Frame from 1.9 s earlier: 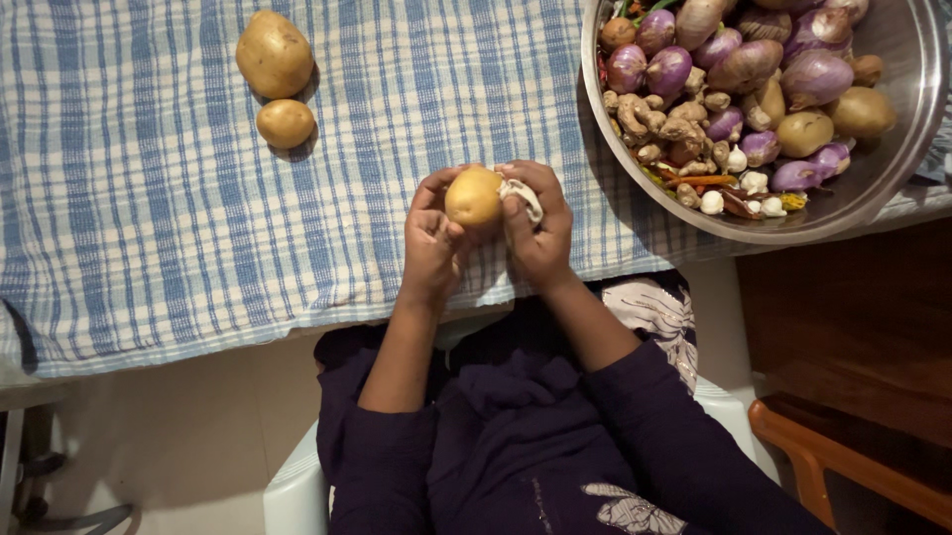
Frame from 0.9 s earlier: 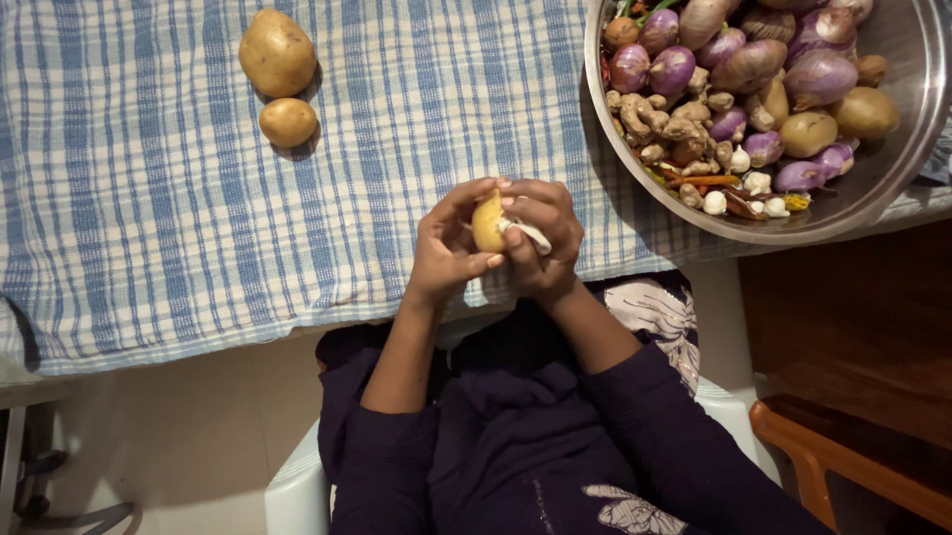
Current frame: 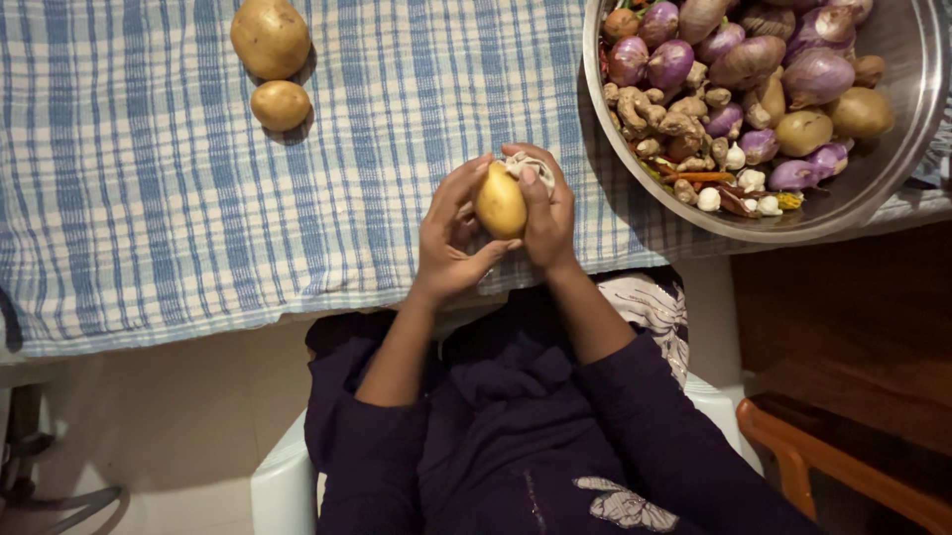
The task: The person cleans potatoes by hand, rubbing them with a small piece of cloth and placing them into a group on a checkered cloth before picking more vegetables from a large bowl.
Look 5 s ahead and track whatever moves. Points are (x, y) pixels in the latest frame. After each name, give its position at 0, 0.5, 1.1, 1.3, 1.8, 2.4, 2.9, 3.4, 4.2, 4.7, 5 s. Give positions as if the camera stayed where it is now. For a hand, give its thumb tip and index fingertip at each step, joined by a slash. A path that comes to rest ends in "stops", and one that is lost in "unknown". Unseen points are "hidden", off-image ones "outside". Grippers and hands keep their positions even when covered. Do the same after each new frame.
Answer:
yellow oval potato: (500, 202) (426, 164) (237, 92) (247, 88) (228, 90) stops
yellow oval potato: (860, 116) (860, 116) (860, 116) (860, 116) (860, 116) (860, 116) (860, 116) (786, 123) (623, 139) (457, 177) (474, 190)
small white cloth: (531, 171) (504, 202) (514, 191) (514, 193) (521, 190) (552, 211) (545, 168) (536, 169) (534, 172) (532, 174) (523, 195)
left hand: (517, 242)/(485, 165) (457, 186)/(397, 141) (251, 112)/(215, 55) (256, 100)/(236, 51) (244, 98)/(204, 30) outside (812, 53)/(856, 13) (867, 134)/(899, 108) (628, 144)/(624, 99) (455, 204)/(434, 141) (485, 222)/(458, 151)
right hand: (529, 170)/(510, 149) (508, 196)/(487, 187) (515, 183)/(499, 167) (518, 182)/(500, 167) (528, 175)/(509, 162) (577, 158)/(534, 148) (579, 146)/(536, 130) (582, 141)/(541, 126) (573, 147)/(537, 127) (546, 159)/(535, 145) (499, 196)/(526, 169)

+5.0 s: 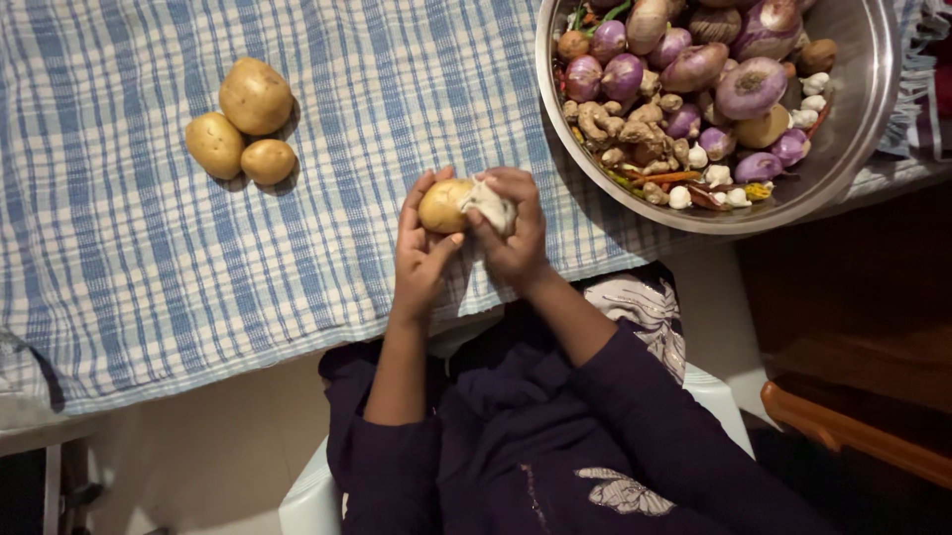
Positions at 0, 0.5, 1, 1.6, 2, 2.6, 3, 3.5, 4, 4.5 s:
small white cloth: (491, 205) (486, 196) (489, 186) (482, 220) (483, 211) (490, 193) (481, 210) (477, 214) (485, 200) (479, 217)
left hand: (461, 235)/(428, 172) (460, 236)/(430, 174) (464, 239)/(433, 186) (465, 251)/(431, 196) (465, 246)/(437, 194) (463, 249)/(434, 197) (449, 242)/(422, 192) (457, 241)/(432, 192) (459, 246)/(433, 196) (452, 240)/(427, 192)
right hand: (469, 209)/(490, 180) (478, 204)/(484, 175) (489, 188)/(483, 174) (476, 231)/(491, 203) (472, 218)/(485, 186) (489, 196)/(483, 179) (469, 216)/(480, 187) (462, 220)/(474, 191) (480, 205)/(482, 183) (462, 224)/(476, 193)

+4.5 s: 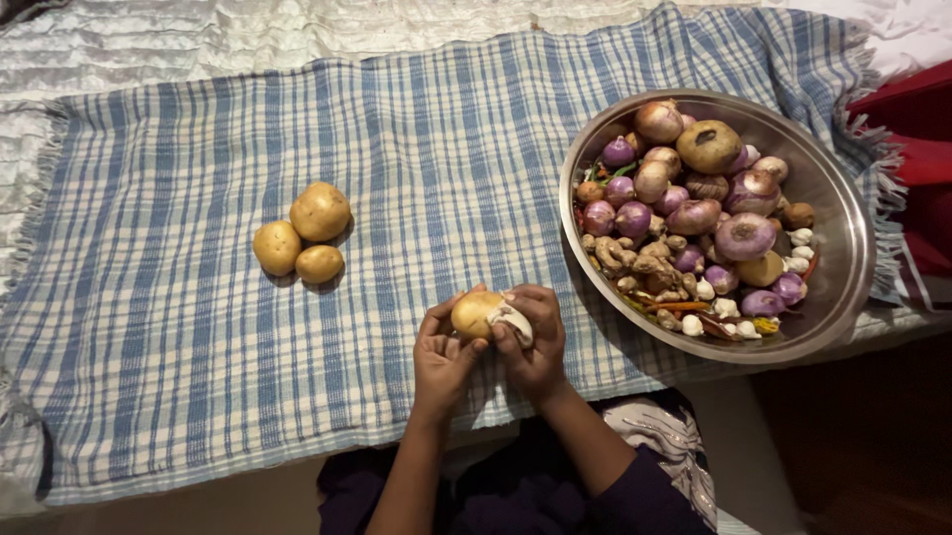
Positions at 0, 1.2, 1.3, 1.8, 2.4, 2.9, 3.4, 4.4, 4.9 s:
yellow oval potato: (478, 315) (495, 319) (496, 320) (480, 320) (497, 321) (505, 337) (484, 323) (503, 330) (469, 316)
small white cloth: (512, 320) (524, 309) (525, 306) (519, 308) (519, 323) (526, 310) (521, 316) (529, 304) (510, 321)
left hand: (484, 339)/(464, 297) (497, 344)/(481, 293) (500, 346)/(484, 294) (478, 342)/(457, 285) (500, 344)/(483, 297) (507, 361)/(496, 311) (476, 345)/(469, 298) (503, 357)/(491, 311) (465, 339)/(450, 291)
right hand: (496, 324)/(511, 299) (516, 314)/(510, 292) (521, 308)/(511, 288) (514, 316)/(509, 295) (504, 328)/(509, 303) (523, 312)/(513, 300) (516, 324)/(513, 301) (526, 306)/(515, 290) (500, 324)/(501, 302)

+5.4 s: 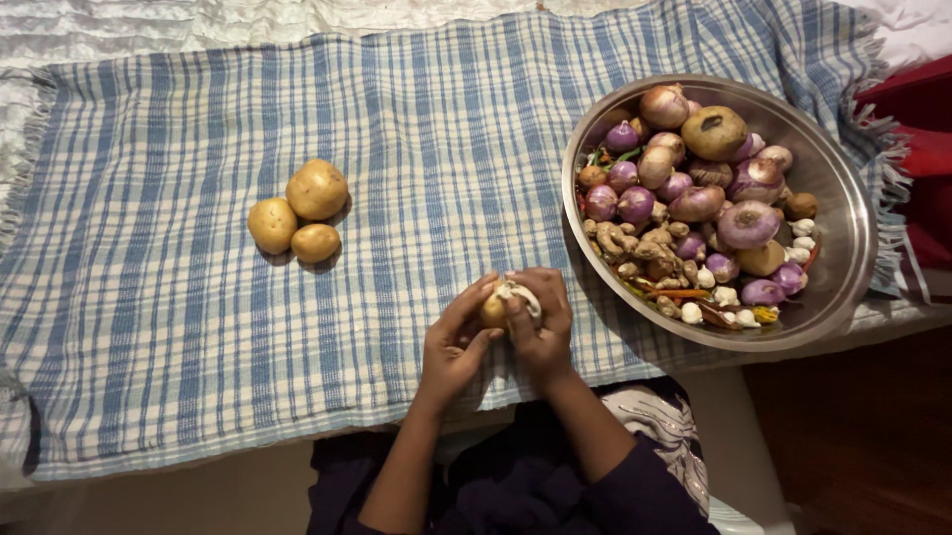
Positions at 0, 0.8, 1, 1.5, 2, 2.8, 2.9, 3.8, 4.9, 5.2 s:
yellow oval potato: (497, 308) (481, 300) (470, 292) (491, 297) (488, 303) (488, 293) (494, 298) (484, 298) stops
small white cloth: (521, 296) (519, 293) (504, 307) (511, 303) (519, 286) (511, 305) (515, 302) (515, 302) (517, 301) (509, 306)
left hand: (495, 328)/(488, 285) (476, 318)/(466, 275) (466, 314)/(450, 271) (492, 319)/(481, 277) (483, 320)/(475, 278) (487, 315)/(475, 274) (492, 317)/(484, 275) (492, 322)/(460, 282) (480, 318)/(467, 275) (479, 316)/(460, 273)
right hand: (511, 300)/(511, 280) (520, 292)/(510, 276) (496, 307)/(500, 284) (498, 304)/(500, 282) (519, 284)/(504, 271) (493, 308)/(497, 286) (500, 302)/(502, 282) (502, 301)/(502, 281) (504, 307)/(506, 284) (486, 313)/(495, 290)

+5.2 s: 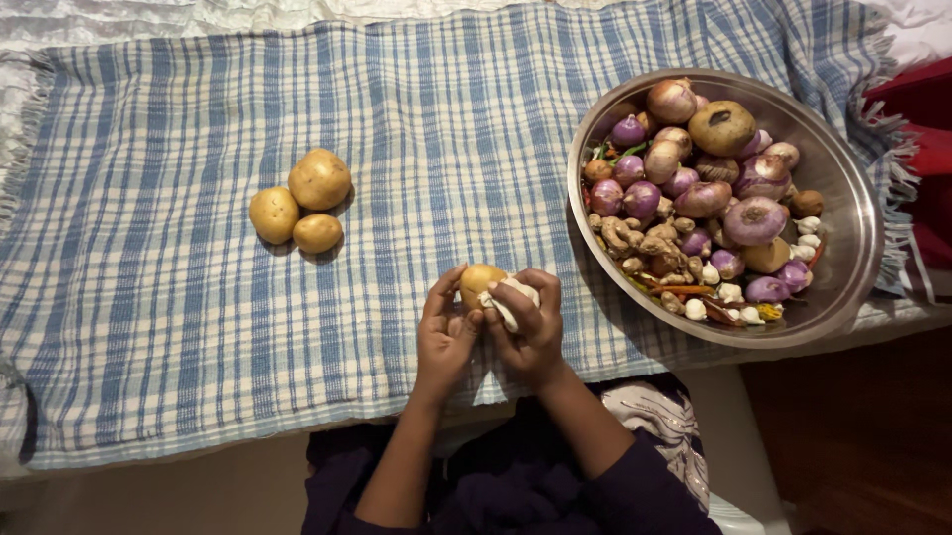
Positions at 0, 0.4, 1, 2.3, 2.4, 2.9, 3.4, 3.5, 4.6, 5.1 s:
yellow oval potato: (482, 288) (495, 297) (489, 294) (487, 297) (481, 295) (495, 296) (499, 302) (497, 303) (472, 293) (488, 302)
left hand: (480, 311)/(460, 268) (487, 318)/(476, 274) (465, 303)/(468, 273) (466, 316)/(467, 270) (458, 314)/(455, 265) (488, 321)/(485, 270) (493, 322)/(485, 270) (491, 321)/(484, 270) (480, 314)/(457, 273) (494, 322)/(476, 277)
right hand: (487, 309)/(496, 285) (509, 301)/(512, 281) (496, 312)/(503, 290) (507, 306)/(507, 274) (499, 307)/(502, 275) (502, 313)/(507, 288) (515, 302)/(512, 278) (514, 301)/(509, 278) (495, 304)/(494, 280) (504, 304)/(500, 283)

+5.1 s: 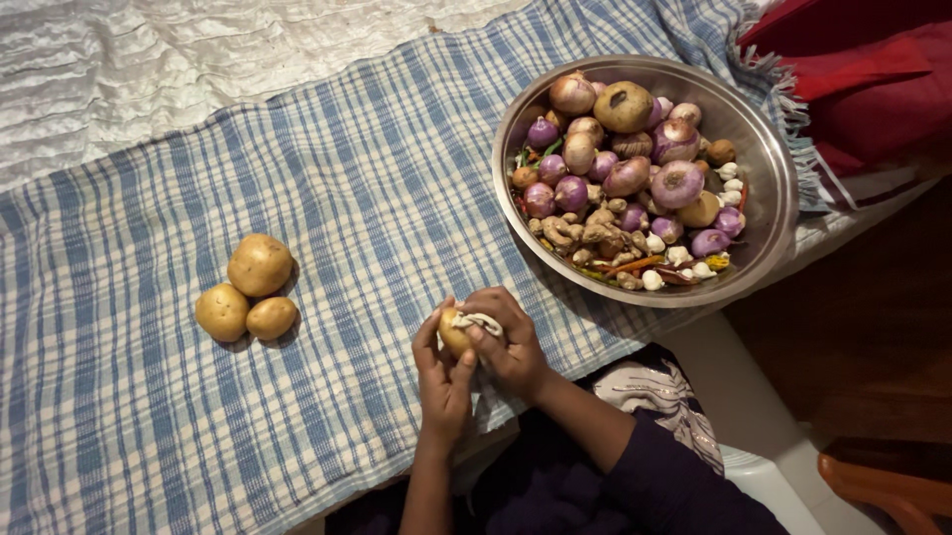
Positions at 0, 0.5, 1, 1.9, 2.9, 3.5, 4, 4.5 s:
yellow oval potato: (455, 331) (434, 331) (450, 338) (438, 335) (430, 332) (466, 349) (446, 340) (304, 279)
small white cloth: (478, 322) (467, 334) (474, 327) (466, 336) (465, 340) (484, 342) (481, 319) (477, 329)
left hand: (466, 350)/(437, 310) (430, 348)/(415, 306) (462, 361)/(427, 310) (436, 363)/(417, 312) (432, 361)/(404, 308) (484, 380)/(452, 315) (473, 365)/(430, 320) (338, 282)/(282, 272)
right hand: (470, 330)/(461, 310) (460, 339)/(452, 317) (472, 331)/(460, 311) (453, 351)/(447, 331) (454, 354)/(449, 330) (474, 344)/(465, 326) (478, 331)/(468, 307) (471, 332)/(462, 313)

